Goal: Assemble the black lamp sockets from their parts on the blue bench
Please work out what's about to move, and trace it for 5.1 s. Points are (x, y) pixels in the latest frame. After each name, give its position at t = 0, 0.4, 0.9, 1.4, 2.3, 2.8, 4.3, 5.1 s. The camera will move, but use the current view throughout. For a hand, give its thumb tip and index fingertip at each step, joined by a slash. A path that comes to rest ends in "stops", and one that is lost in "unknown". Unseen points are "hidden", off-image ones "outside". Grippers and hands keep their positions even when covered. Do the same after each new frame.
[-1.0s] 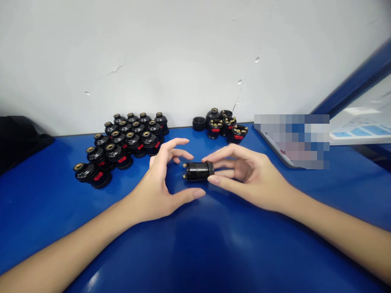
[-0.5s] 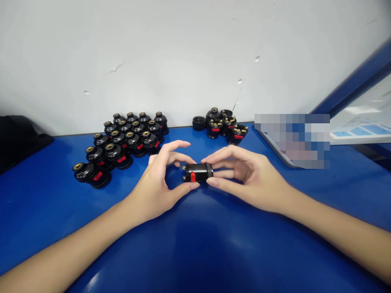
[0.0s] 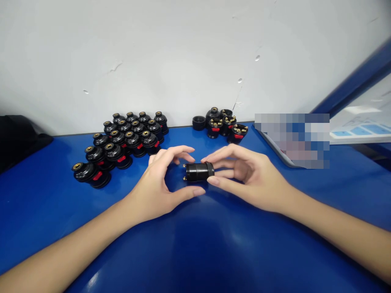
black socket body with red switch: (197, 172) (197, 171) (197, 171) (196, 174) (195, 170) (201, 174) (202, 176) (205, 167)
black threaded ring: (210, 170) (210, 170) (212, 171) (209, 172) (196, 179) (202, 183) (201, 185) (218, 169)
black domed cap with brass nut: (214, 114) (214, 114) (214, 114) (214, 114) (214, 114) (214, 113) (177, 151) (190, 163)
left hand: (200, 186)/(195, 153) (199, 178)/(193, 152) (199, 181)/(196, 159) (197, 183)/(198, 169) (192, 178)/(195, 155) (197, 184)/(200, 157) (181, 156)/(178, 144) (196, 172)/(193, 158)
right hand: (211, 184)/(208, 164) (210, 184)/(209, 166) (208, 187)/(205, 166) (206, 188)/(204, 168) (218, 166)/(205, 159) (219, 111)/(208, 114) (198, 200)/(198, 161) (209, 175)/(206, 163)

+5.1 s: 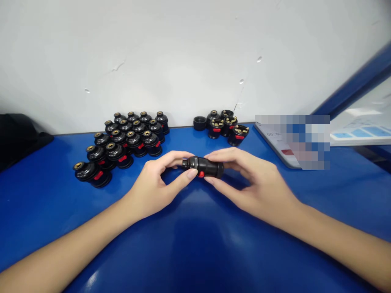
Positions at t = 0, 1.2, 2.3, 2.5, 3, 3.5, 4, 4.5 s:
black socket body with red switch: (206, 168) (206, 172) (210, 175) (206, 173) (201, 174) (200, 154) (179, 127) (174, 123)
black threaded ring: (219, 170) (218, 170) (222, 173) (213, 175) (201, 181) (200, 160) (179, 132) (174, 129)
black domed cap with brass nut: (191, 164) (191, 171) (195, 175) (196, 169) (201, 166) (200, 146) (178, 118) (173, 115)
left hand: (197, 172)/(195, 159) (199, 180)/(197, 163) (201, 185)/(202, 168) (199, 181)/(201, 151) (195, 178)/(203, 154) (190, 173)/(194, 154) (188, 174)/(191, 157) (186, 173)/(189, 157)
right hand: (210, 176)/(208, 164) (208, 180)/(208, 167) (209, 177)/(211, 171) (208, 179)/(203, 169) (211, 178)/(205, 161) (226, 166)/(198, 145) (193, 133)/(173, 120) (192, 125)/(179, 111)

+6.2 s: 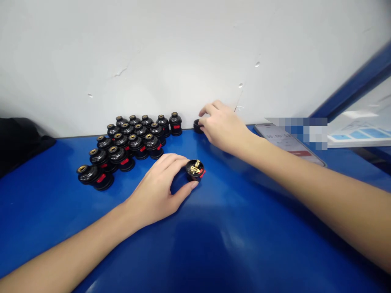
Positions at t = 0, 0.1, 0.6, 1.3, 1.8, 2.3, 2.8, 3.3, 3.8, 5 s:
black threaded ring: (199, 125) (199, 124) (211, 162) (211, 169) (213, 172) (212, 171) (212, 169) (212, 171) (214, 168) (214, 174)
left hand: (194, 180)/(196, 168) (194, 180)/(196, 168) (195, 181)/(196, 169) (193, 178)/(193, 159) (200, 175)/(197, 167) (199, 168)/(196, 173) (199, 175)/(196, 164) (201, 179)/(198, 165) (198, 179)/(203, 168) (201, 184)/(193, 154)
right hand: (203, 123)/(199, 129) (203, 123)/(200, 129) (217, 163)/(214, 171) (213, 182)/(210, 165) (217, 182)/(212, 171) (216, 180)/(212, 174) (208, 186)/(210, 164) (209, 188)/(210, 167) (209, 187)/(212, 164) (209, 194)/(211, 169)

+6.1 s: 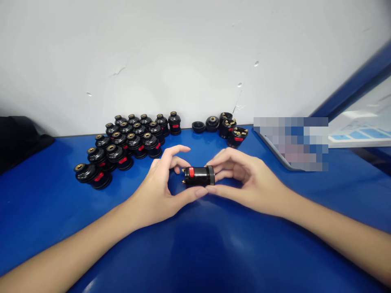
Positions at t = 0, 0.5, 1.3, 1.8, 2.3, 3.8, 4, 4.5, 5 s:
left hand: (203, 191)/(190, 152) (200, 182)/(195, 155) (200, 190)/(190, 153) (196, 179)/(195, 160) (199, 185)/(190, 153) (200, 188)/(192, 151) (194, 174)/(196, 164) (197, 180)/(197, 163) (199, 184)/(193, 156)

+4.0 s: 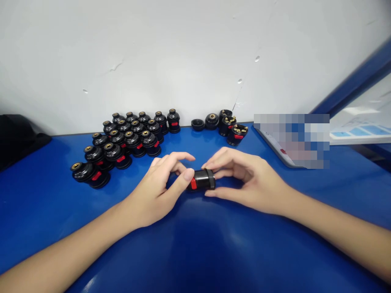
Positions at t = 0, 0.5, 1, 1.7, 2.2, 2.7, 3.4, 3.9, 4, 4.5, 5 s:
black socket body with red switch: (197, 179) (198, 179) (197, 177) (196, 178) (196, 172) (190, 171) (195, 174) (196, 176) stops
black threaded ring: (211, 179) (211, 178) (212, 177) (210, 178) (208, 172) (191, 180) (195, 184) (196, 185) stops
black domed cap with brass nut: (212, 120) (212, 120) (212, 120) (212, 120) (212, 120) (212, 120) (212, 120) (211, 121) (211, 121) (211, 113) (194, 162)
left hand: (194, 173)/(195, 162) (196, 178)/(196, 161) (199, 182)/(192, 154) (197, 187)/(183, 168) (196, 181)/(179, 157) (194, 178)/(182, 150) (196, 182)/(187, 159) (195, 187)/(190, 162) (195, 188)/(190, 162) (192, 174)/(189, 157) (182, 170)/(179, 146)
right hand: (210, 198)/(209, 175) (209, 198)/(209, 174) (209, 195)/(209, 172) (208, 198)/(208, 173) (207, 189)/(202, 169) (215, 177)/(198, 172) (231, 136)/(218, 134) (212, 118)/(207, 117) (213, 117)/(207, 116) (215, 111)/(206, 112) (200, 158)/(193, 155)

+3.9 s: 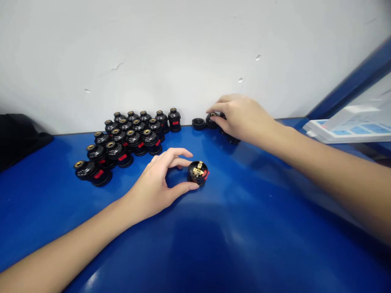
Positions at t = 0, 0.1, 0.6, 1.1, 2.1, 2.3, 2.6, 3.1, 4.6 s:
black socket body with red switch: (197, 173) (197, 174) (198, 175) (198, 175) (206, 160) (206, 157) (204, 161) (203, 167) (201, 169)
black threaded ring: (197, 182) (197, 183) (197, 185) (197, 185) (206, 171) (219, 160) (217, 162) (216, 167) (214, 168)
black domed cap with brass nut: (212, 120) (212, 119) (211, 112) (195, 159) (183, 161) (182, 156) (188, 160) (188, 166) (187, 168)
left hand: (197, 184)/(191, 159) (197, 185)/(191, 160) (193, 171)/(190, 154) (183, 167)/(180, 143) (182, 166)/(191, 150) (183, 163)/(190, 149) (190, 165)/(192, 152) (192, 164)/(193, 160) (194, 176)/(194, 160)
right hand: (213, 116)/(207, 115) (214, 115)/(208, 115) (216, 109)/(207, 111) (201, 155)/(194, 152) (206, 175)/(204, 162) (211, 169)/(206, 156) (212, 170)/(206, 158) (212, 173)/(204, 161) (208, 179)/(203, 164)

